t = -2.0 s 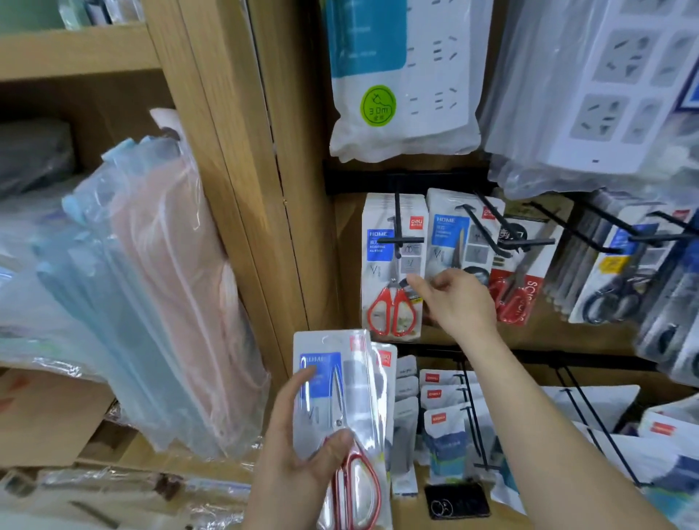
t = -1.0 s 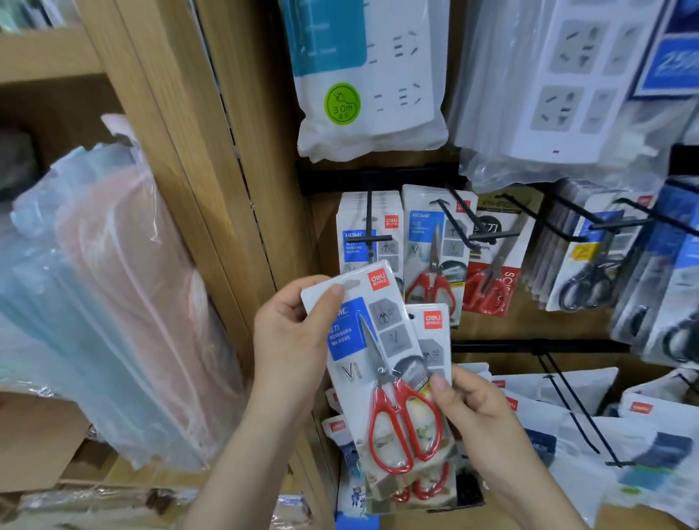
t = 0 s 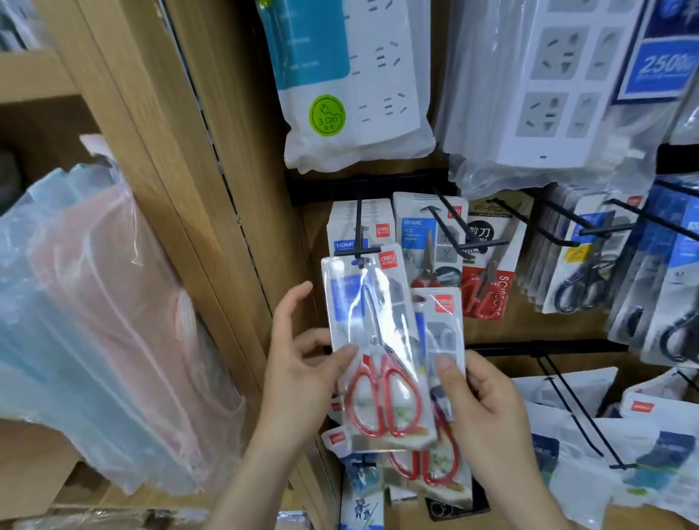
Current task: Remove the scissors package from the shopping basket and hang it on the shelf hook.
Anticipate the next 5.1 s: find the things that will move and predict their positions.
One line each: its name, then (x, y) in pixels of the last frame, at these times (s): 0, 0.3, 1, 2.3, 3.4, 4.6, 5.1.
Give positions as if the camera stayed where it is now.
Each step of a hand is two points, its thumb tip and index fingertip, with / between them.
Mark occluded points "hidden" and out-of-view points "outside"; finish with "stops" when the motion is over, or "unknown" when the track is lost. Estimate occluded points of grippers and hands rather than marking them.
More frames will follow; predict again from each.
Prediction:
red-handled scissors package: (377, 348) (363, 296) (366, 272) hidden hidden hidden hidden
red-handled scissors package: (439, 393) (465, 376) (421, 400) (365, 307) (347, 354) hidden hidden
left hand: (354, 342)/(313, 282) (345, 297)/(339, 257) (383, 307)/(386, 302) (342, 330)/(345, 317) outside outside outside
right hand: (443, 358)/(421, 368) (486, 350)/(469, 360) (442, 364)/(428, 392) (404, 386)/(396, 363) outside outside outside

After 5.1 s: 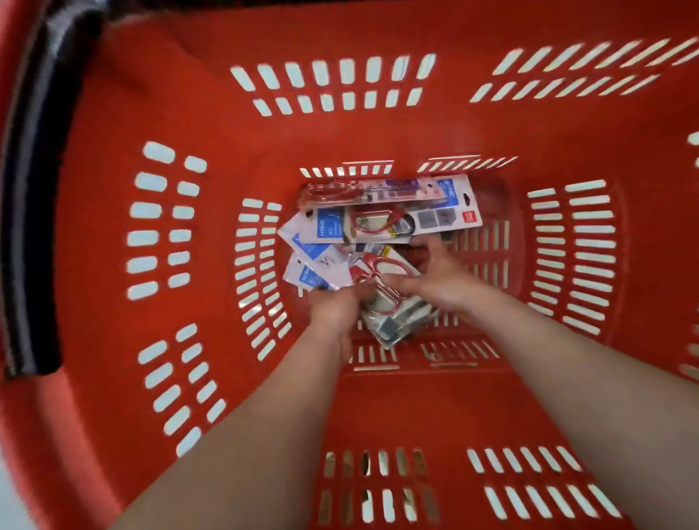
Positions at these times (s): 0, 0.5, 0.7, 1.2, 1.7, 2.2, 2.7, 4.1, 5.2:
red-handled scissors package: hidden (375, 272) (376, 275) (380, 257) hidden hidden hidden hidden hidden
red-handled scissors package: hidden (323, 283) (328, 283) (328, 238) (195, 260) hidden hidden hidden hidden
red-handled scissors package: (355, 268) (531, 293) (555, 299) (546, 291) outside hidden hidden hidden hidden
red-handled scissors package: hidden (574, 368) (576, 365) (572, 309) outside hidden hidden hidden hidden
left hand: (387, 283)/(359, 279) (373, 299)/(353, 303) (369, 268)/(334, 290) (366, 240)/(349, 250) (298, 254)/(252, 211) unknown
right hand: (377, 280)/(403, 250) (545, 314)/(541, 302) (565, 311)/(564, 309) (554, 315)/(560, 314) outside unknown

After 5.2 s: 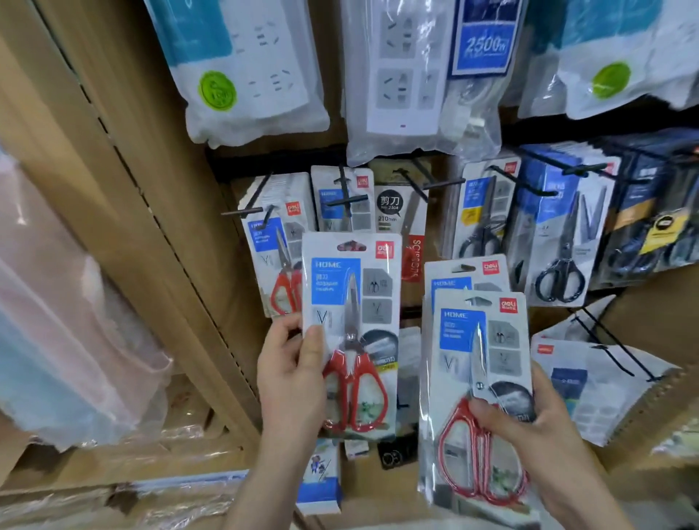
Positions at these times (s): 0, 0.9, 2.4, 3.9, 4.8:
red-handled scissors package: (352, 333) (350, 236) (338, 189) hidden hidden
red-handled scissors package: (481, 402) (445, 372) (350, 308) (343, 212) (343, 212)
red-handled scissors package: (464, 279) (426, 249) (438, 338) (403, 330) (360, 296)
red-handled scissors package: hidden hidden (442, 459) (445, 459) (421, 437)
left hand: (315, 322)/(321, 319) (329, 268)/(346, 221) (329, 320)/(326, 313) (376, 262)/(380, 252) (339, 206)/(343, 215)
right hand: (464, 409)/(484, 358) (435, 391)/(452, 337) (450, 363)/(459, 347) (426, 377)/(430, 344) (402, 360)/(391, 353)

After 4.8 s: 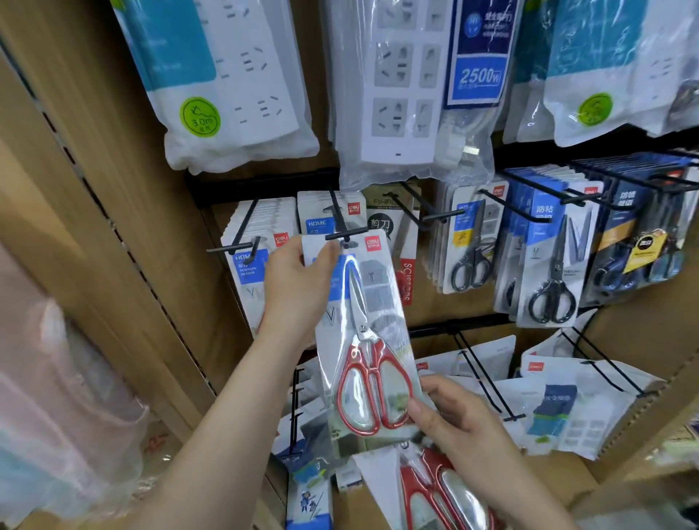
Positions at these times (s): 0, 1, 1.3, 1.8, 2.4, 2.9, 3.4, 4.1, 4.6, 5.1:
red-handled scissors package: (363, 337) (355, 263) (340, 242) (340, 242) (340, 242) hidden hidden hidden hidden hidden
red-handled scissors package: (431, 486) (454, 407) (428, 398) (379, 367) (366, 325) (365, 296) (345, 281) stops
left hand: (333, 236)/(337, 245) (325, 291)/(333, 236) (365, 285)/(403, 300) (338, 279)/(339, 270) (325, 237)/(325, 230) (332, 292)/(313, 242) (311, 328)/(316, 326) outside unknown
right hand: (407, 401)/(393, 392) (471, 383)/(476, 349) (452, 375)/(449, 379) (423, 384)/(395, 407) (409, 385)/(393, 394) (400, 349)/(384, 348) (389, 350)/(396, 319) outside outside outside

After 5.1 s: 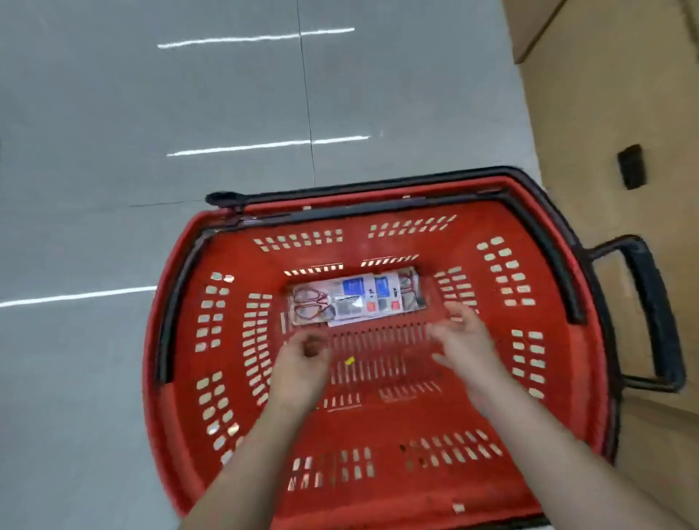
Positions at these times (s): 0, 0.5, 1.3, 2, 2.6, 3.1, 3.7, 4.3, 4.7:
red-handled scissors package: (384, 293) (382, 289) (489, 291) hidden hidden hidden hidden hidden hidden
red-handled scissors package: (333, 301) (331, 300) (338, 328) hidden hidden hidden hidden hidden hidden
red-handled scissors package: (408, 291) (403, 288) (489, 346) hidden hidden hidden hidden hidden hidden
left hand: (329, 352)/(332, 341) (326, 310)/(275, 306) (283, 336)/(298, 316) unknown
right hand: (427, 331)/(434, 305) (379, 303)/(422, 281) (515, 333)/(582, 259) unknown

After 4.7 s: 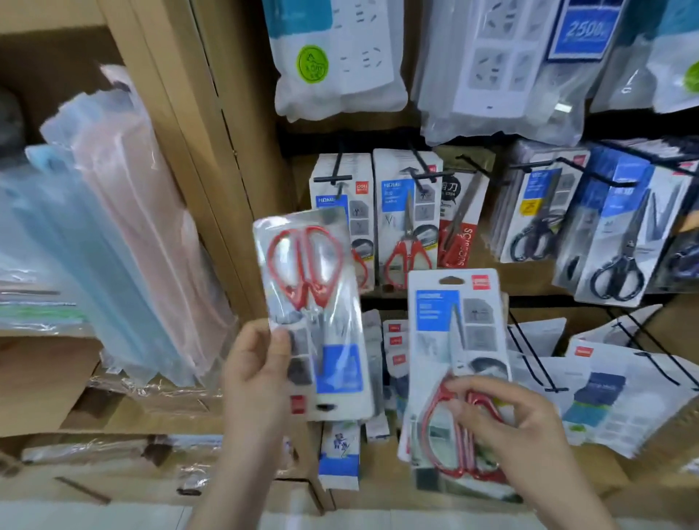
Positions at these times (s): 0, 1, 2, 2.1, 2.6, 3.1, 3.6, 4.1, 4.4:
red-handled scissors package: (313, 317) (357, 334) (343, 274) (344, 272) (338, 237) (353, 229) stops
red-handled scissors package: (406, 437) hidden (322, 390) (324, 385) (379, 380) (403, 359) (417, 303) (433, 338) (451, 302)
red-handled scissors package: (459, 377) (431, 382) (388, 360) (390, 361) (437, 346) (455, 322) (511, 297) (502, 321) (506, 331)
left hand: (282, 329)/(298, 338) (321, 256)/(324, 260) (328, 207)/(316, 190) (334, 237)/(328, 206) (325, 237)/(324, 183) (392, 269)/(398, 261) (404, 309)/(417, 313) (410, 323)/(426, 307) (376, 284)/(373, 283)
right hand: (444, 406)/(441, 391) (411, 387)/(401, 404) (377, 329)/(359, 341) (380, 327)/(365, 342) (422, 349)/(458, 292) (465, 337)/(454, 288) (511, 306)/(531, 247) (489, 307)/(480, 310) (524, 299)/(497, 299)

